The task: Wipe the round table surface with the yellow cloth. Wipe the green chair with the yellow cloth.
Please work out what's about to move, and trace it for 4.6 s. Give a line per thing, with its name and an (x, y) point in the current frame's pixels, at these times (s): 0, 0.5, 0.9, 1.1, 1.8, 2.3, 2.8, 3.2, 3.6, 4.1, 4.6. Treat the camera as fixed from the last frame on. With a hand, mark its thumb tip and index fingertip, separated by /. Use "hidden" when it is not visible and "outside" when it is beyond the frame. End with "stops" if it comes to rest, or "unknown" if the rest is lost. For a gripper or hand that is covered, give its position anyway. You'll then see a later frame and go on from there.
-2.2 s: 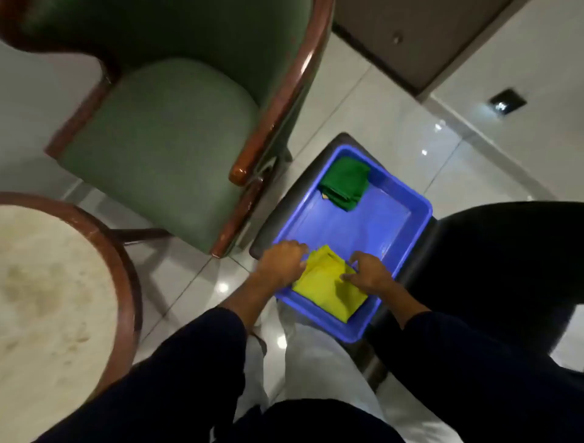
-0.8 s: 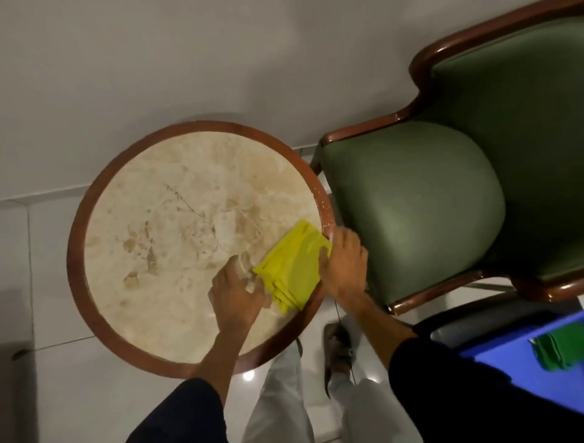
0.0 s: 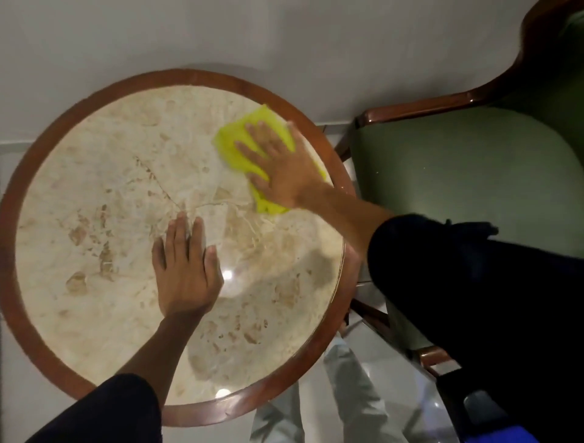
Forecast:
yellow cloth: (265, 157) (317, 278) (250, 139) (284, 124) (374, 266) (575, 217) (545, 230) (409, 195) (535, 153) (410, 145) (458, 291)
left hand: (206, 248)/(191, 220) (207, 248)/(191, 220) (208, 249)/(191, 220) (208, 249)/(192, 220) (304, 235)/(286, 208) (370, 193)/(352, 169) (355, 190)/(329, 161) stops
right hand: (253, 175)/(243, 146) (293, 285)/(305, 249) (236, 151)/(230, 121) (267, 129)/(273, 100) (363, 281)/(354, 252) outside (525, 216)/(563, 223) (392, 204)/(398, 178) (522, 152)/(539, 139) (393, 155)/(394, 129) (447, 301)/(449, 274)

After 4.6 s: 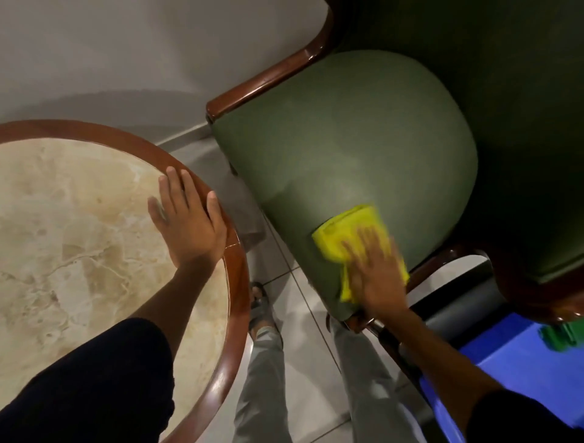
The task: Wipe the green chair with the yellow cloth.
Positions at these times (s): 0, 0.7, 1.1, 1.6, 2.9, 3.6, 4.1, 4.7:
yellow cloth: (359, 251) (392, 254) outside outside outside outside (564, 54) outside
left hand: (206, 194)/(178, 174) (240, 211)/(217, 187) (385, 185)/(354, 155) outside outside outside outside outside
right hand: (352, 265)/(347, 237) (383, 259)/(388, 233) outside outside outside outside (544, 91)/(536, 41) outside

